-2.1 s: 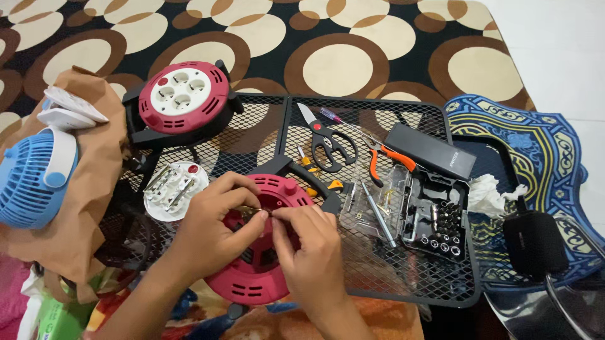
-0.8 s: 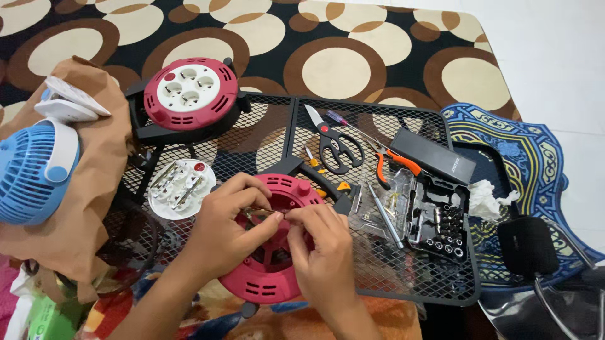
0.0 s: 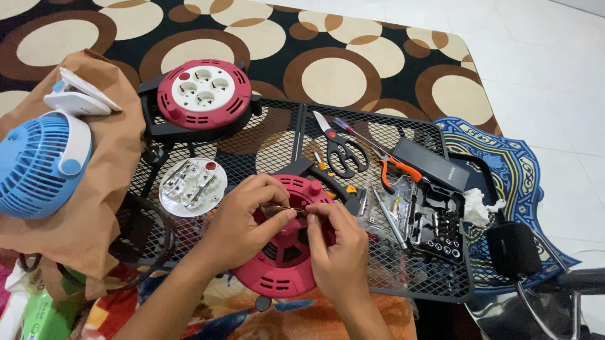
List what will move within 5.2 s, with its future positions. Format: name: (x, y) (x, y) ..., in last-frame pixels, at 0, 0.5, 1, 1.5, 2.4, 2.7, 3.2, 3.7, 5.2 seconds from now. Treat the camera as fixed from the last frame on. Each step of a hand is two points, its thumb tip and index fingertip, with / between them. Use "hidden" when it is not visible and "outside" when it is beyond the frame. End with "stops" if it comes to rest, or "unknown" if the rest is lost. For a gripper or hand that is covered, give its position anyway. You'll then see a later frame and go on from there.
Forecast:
right hand: (312, 216)/(310, 210) (320, 214)/(321, 206) (327, 217)/(322, 212) (304, 220)/(301, 214) (297, 220)/(297, 214) (293, 221)/(295, 216) (297, 220)/(297, 220) (295, 221)/(294, 220) (290, 215)/(300, 206)

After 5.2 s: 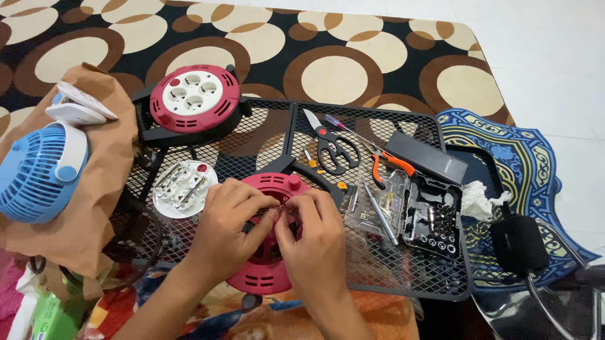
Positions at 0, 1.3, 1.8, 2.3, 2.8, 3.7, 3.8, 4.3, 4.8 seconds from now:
left hand: (276, 215)/(274, 204) (273, 217)/(272, 206) (268, 217)/(268, 204) (270, 213)/(268, 201) (274, 217)/(274, 207) (278, 217)/(279, 203) (279, 218)/(279, 203) (268, 212)/(273, 201) (253, 213)/(261, 203)
right hand: (282, 214)/(291, 205) (278, 214)/(284, 209) (278, 212)/(282, 207) (277, 213)/(287, 207) (283, 216)/(288, 207) (289, 213)/(296, 205) (291, 211)/(296, 205) (281, 213)/(287, 206) (273, 213)/(277, 210)

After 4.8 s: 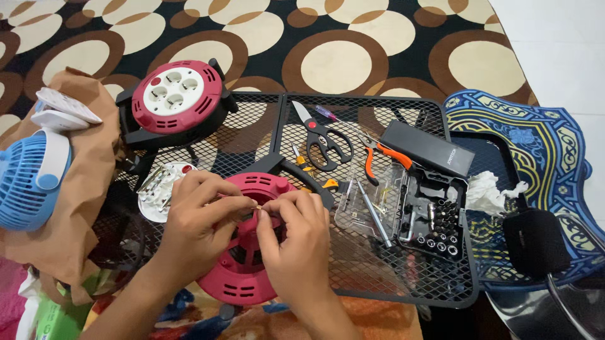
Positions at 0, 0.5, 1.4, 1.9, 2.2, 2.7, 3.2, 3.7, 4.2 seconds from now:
open red cable reel with loose wires: (253, 237) (257, 237) (267, 235) (267, 235) (270, 234) (267, 232) (263, 231) (256, 233) (254, 235)
left hand: (242, 213)/(249, 204) (251, 215)/(256, 205) (262, 209)/(269, 194) (264, 208)/(269, 190) (267, 209)/(272, 188) (243, 208)/(240, 172) (240, 199)/(244, 183) (237, 189)/(246, 174) (238, 188)/(241, 170)
right hand: (261, 214)/(265, 211) (268, 215)/(274, 216) (280, 212)/(287, 211) (273, 213)/(286, 204) (279, 214)/(280, 197) (284, 211)/(287, 202) (273, 213)/(282, 207) (250, 212)/(264, 207) (234, 220)/(247, 212)

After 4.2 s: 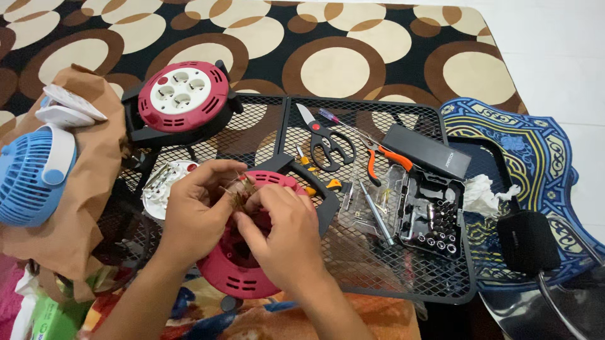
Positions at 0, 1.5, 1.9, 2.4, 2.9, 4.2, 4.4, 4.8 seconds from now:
round white socket plate: (175, 190) (175, 190) (180, 190) (186, 193) (183, 190) (218, 149) (223, 151) (238, 156)
left hand: (242, 187)/(244, 170) (187, 201)/(175, 172) (177, 193)/(170, 154) (186, 188)/(179, 167) (185, 188)/(170, 176) (239, 163)/(221, 146) (243, 171)/(223, 149) (242, 182)/(221, 163)
right hand: (239, 218)/(251, 210) (267, 211)/(273, 208) (268, 211)/(273, 208) (266, 213)/(273, 211) (264, 214)/(272, 211) (282, 210)/(289, 207) (277, 211)/(287, 207) (261, 213)/(269, 209)

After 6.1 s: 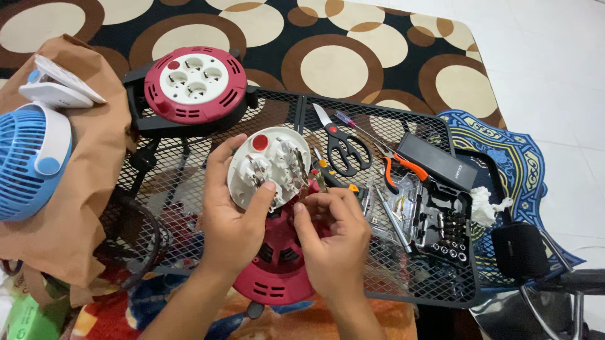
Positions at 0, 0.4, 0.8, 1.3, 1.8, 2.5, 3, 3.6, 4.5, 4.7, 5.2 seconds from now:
open red cable reel with loose wires: (280, 239) (279, 239) (274, 239) (274, 240) (278, 239) (279, 237) (278, 236) (273, 236) stops
round white socket plate: (269, 169) (261, 163) (250, 161) (251, 164) (264, 164) (268, 162) (260, 158) (258, 160) (242, 156) (241, 156) (255, 161)
left hand: (270, 183)/(245, 139) (262, 176)/(229, 134) (246, 174)/(224, 135) (248, 178)/(239, 152) (261, 175)/(258, 149) (267, 170)/(267, 147) (268, 175)/(262, 144) (258, 174)/(251, 142) (220, 173)/(217, 136) (220, 177)/(218, 138) (234, 183)/(235, 144)
right hand: (300, 206)/(305, 204) (296, 207)/(301, 205) (285, 209)/(293, 204) (282, 208)/(289, 204) (295, 206)/(301, 204) (298, 204)/(304, 202) (296, 204)/(301, 200) (284, 201)/(291, 200) (269, 189)/(272, 186) (270, 190)/(272, 186) (270, 197)/(274, 190)

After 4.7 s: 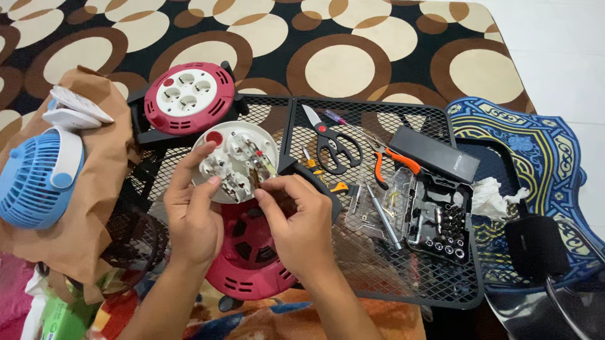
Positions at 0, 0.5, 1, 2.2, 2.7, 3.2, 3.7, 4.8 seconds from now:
open red cable reel with loose wires: (258, 235) (260, 237) (261, 240) (262, 241) (259, 241) (259, 240) (262, 240) (282, 237)
round white socket plate: (234, 161) (247, 165) (249, 163) (248, 167) (235, 165) (231, 162) (223, 163) (261, 162)
left hand: (215, 182)/(210, 146) (228, 187)/(227, 150) (237, 188)/(234, 154) (249, 191)/(245, 167) (233, 182)/(233, 168) (240, 190)/(238, 174) (238, 185)/(231, 175) (277, 180)/(269, 164)
right hand: (260, 193)/(263, 189) (259, 199)/(264, 192) (266, 199)/(272, 192) (261, 206)/(265, 196) (260, 205)/(267, 196) (253, 210)/(255, 195) (263, 210)/(267, 200) (305, 194)/(307, 191)

